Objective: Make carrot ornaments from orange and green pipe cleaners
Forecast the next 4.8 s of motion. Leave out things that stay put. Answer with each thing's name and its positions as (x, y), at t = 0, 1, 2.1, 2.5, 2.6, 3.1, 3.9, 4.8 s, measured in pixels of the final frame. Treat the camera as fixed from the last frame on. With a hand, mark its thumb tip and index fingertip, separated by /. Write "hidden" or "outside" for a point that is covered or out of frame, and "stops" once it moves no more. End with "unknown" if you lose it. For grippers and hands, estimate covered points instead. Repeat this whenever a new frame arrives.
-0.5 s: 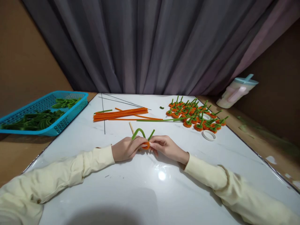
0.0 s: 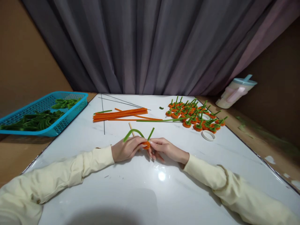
left hand: (142, 145)/(147, 143) (143, 146)/(147, 145) (144, 147)/(148, 148) (143, 135)/(143, 136) (143, 135)/(143, 136) (142, 136)/(147, 136) (141, 143)/(146, 138) (140, 144)/(146, 144)
right hand: (149, 142)/(151, 153) (147, 149)/(149, 152) (148, 151)/(150, 153) (146, 146)/(148, 144) (147, 146)/(148, 144) (146, 147)/(144, 135) (149, 145)/(146, 137) (149, 147)/(145, 141)

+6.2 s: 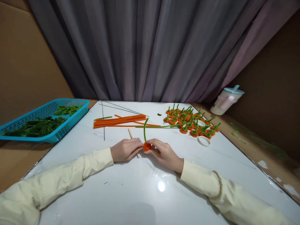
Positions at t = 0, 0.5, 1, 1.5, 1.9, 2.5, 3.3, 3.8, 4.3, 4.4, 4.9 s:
left hand: (140, 149)/(145, 148) (140, 151)/(145, 149) (141, 149)/(145, 148) (141, 151)/(146, 150) (140, 151)/(146, 149) (140, 150)/(146, 147) (145, 147)/(144, 140) (146, 148)/(146, 144) (147, 154)/(147, 147) (147, 153)/(147, 147) (147, 156)/(147, 148)
right hand: (147, 150)/(145, 145) (146, 152)/(144, 147) (147, 151)/(146, 148) (149, 150)/(146, 151) (148, 150)/(147, 151) (146, 152)/(148, 148) (145, 154)/(146, 146) (146, 152)/(144, 145) (148, 153)/(146, 147) (149, 152)/(146, 148) (150, 154)/(147, 155)

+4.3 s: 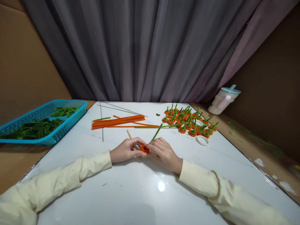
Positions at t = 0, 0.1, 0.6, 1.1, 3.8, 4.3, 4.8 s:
orange pipe cleaner carrot with green stem: (145, 149) (145, 149) (144, 150) (146, 145) (151, 132) stops
left hand: (146, 154)/(146, 147) (146, 154)/(146, 148) (146, 157)/(146, 149) (146, 154)/(147, 145) (150, 127)/(152, 132) stops
right hand: (147, 153)/(145, 148) (148, 152)/(145, 149) (149, 155)/(146, 156) (148, 147)/(149, 148) unknown

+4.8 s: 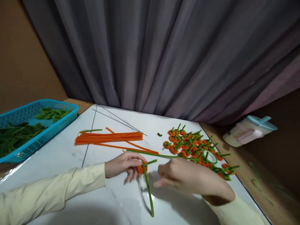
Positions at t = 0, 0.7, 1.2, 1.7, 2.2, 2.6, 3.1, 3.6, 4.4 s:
orange pipe cleaner carrot with green stem: (142, 168) (143, 170) (143, 166) (136, 148) (135, 144) (136, 144) (138, 155) (139, 149) (138, 154)
thin wooden stick: (139, 170) hidden hidden (145, 160) (157, 165) (155, 162) (154, 159) (159, 167) hidden
left hand: (144, 163)/(146, 165) (145, 170)/(145, 171) (140, 167)/(145, 163) (137, 150)/(136, 145) (133, 141)/(132, 141) (135, 144)/(137, 137) (140, 155)/(142, 153) (138, 147)/(140, 142) (140, 154)/(141, 153)

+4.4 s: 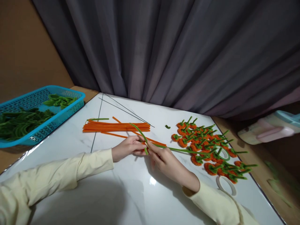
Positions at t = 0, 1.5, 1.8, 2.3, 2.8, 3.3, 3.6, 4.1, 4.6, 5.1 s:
orange pipe cleaner carrot with green stem: (146, 146) (147, 145) (146, 146) (146, 142) (146, 139) (147, 143) (147, 153) (149, 163) (150, 158) (151, 151)
thin wooden stick: hidden hidden hidden hidden (166, 159) (157, 146) hidden hidden hidden hidden
left hand: (148, 146)/(148, 144) (146, 138)/(153, 142) (148, 141)/(153, 146) (147, 146)/(154, 140) (147, 140)/(152, 136) (144, 140)/(151, 140) (146, 147)/(149, 145) (150, 156)/(146, 153) (148, 155)/(143, 163) (150, 152)/(156, 151)
right hand: (151, 152)/(142, 143) (156, 150)/(146, 150) (162, 159)/(146, 140) (160, 154)/(145, 143) (156, 147)/(149, 143) (158, 144)/(155, 144) (154, 150)/(151, 149) (159, 162)/(151, 164) (156, 166)/(151, 164) (159, 155)/(153, 157)

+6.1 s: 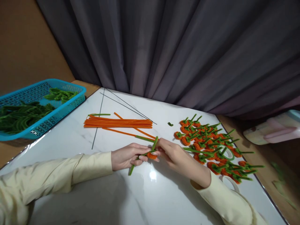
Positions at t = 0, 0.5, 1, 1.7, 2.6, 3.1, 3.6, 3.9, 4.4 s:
orange pipe cleaner carrot with green stem: (152, 154) (153, 154) (154, 151) (155, 148) (154, 151) stops
left hand: (153, 151)/(156, 153) (154, 151)/(157, 152) (154, 147)/(156, 146) (156, 147)/(159, 143) (156, 151)/(154, 149) (157, 151)/(152, 145) (155, 152)/(156, 144) (153, 151)/(159, 146) (152, 151)/(158, 152)
right hand: (157, 150)/(156, 154) (163, 150)/(157, 154) (162, 152)/(158, 153) (161, 159)/(158, 153) (166, 161)/(157, 154) (164, 151)/(155, 149) (162, 149)/(159, 152) (164, 147)/(159, 152) (162, 148)/(157, 150)

